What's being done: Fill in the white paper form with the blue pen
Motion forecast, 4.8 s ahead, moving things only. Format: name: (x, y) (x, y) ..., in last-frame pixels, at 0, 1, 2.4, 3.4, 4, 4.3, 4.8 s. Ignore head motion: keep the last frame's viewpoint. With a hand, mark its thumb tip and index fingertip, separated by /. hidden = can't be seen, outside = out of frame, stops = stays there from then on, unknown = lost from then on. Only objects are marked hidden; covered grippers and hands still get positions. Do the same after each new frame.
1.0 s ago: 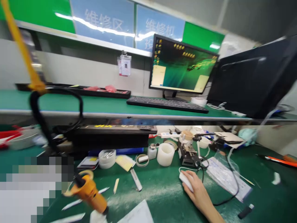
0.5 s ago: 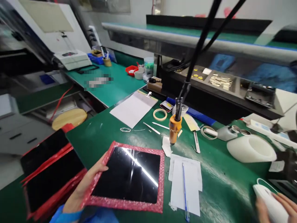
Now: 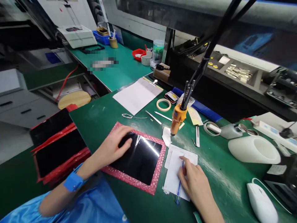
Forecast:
black tablet screen on pink bubble wrap: (135, 157) (130, 154) stops
blue ballpoint pen: (180, 182) (214, 179) (196, 184) (216, 181) (222, 182) (223, 182) (223, 189)
left hand: (131, 138)/(135, 130) (177, 170)/(184, 150) (175, 172)/(187, 150) (175, 169)/(185, 155) (174, 168)/(182, 163) (174, 169)/(184, 165) (175, 176)/(186, 154)
right hand: (180, 166)/(177, 157) (202, 156)/(196, 159) (187, 165)/(184, 165) (203, 159)/(194, 162) (195, 156)/(202, 170) (196, 156)/(203, 170) (194, 157)/(201, 172)

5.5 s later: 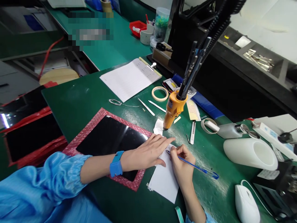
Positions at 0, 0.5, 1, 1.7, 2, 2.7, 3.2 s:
left hand: (165, 164)/(176, 140) (164, 164)/(175, 139) (164, 164)/(174, 138) (164, 165)/(174, 139) (164, 164)/(175, 139) (165, 156)/(174, 137) (162, 156)/(173, 137)
right hand: (172, 146)/(177, 158) (170, 145)/(176, 157) (170, 147)/(176, 157) (173, 145)/(179, 157) (177, 142)/(178, 156) (170, 145)/(175, 157) (171, 146)/(176, 158)

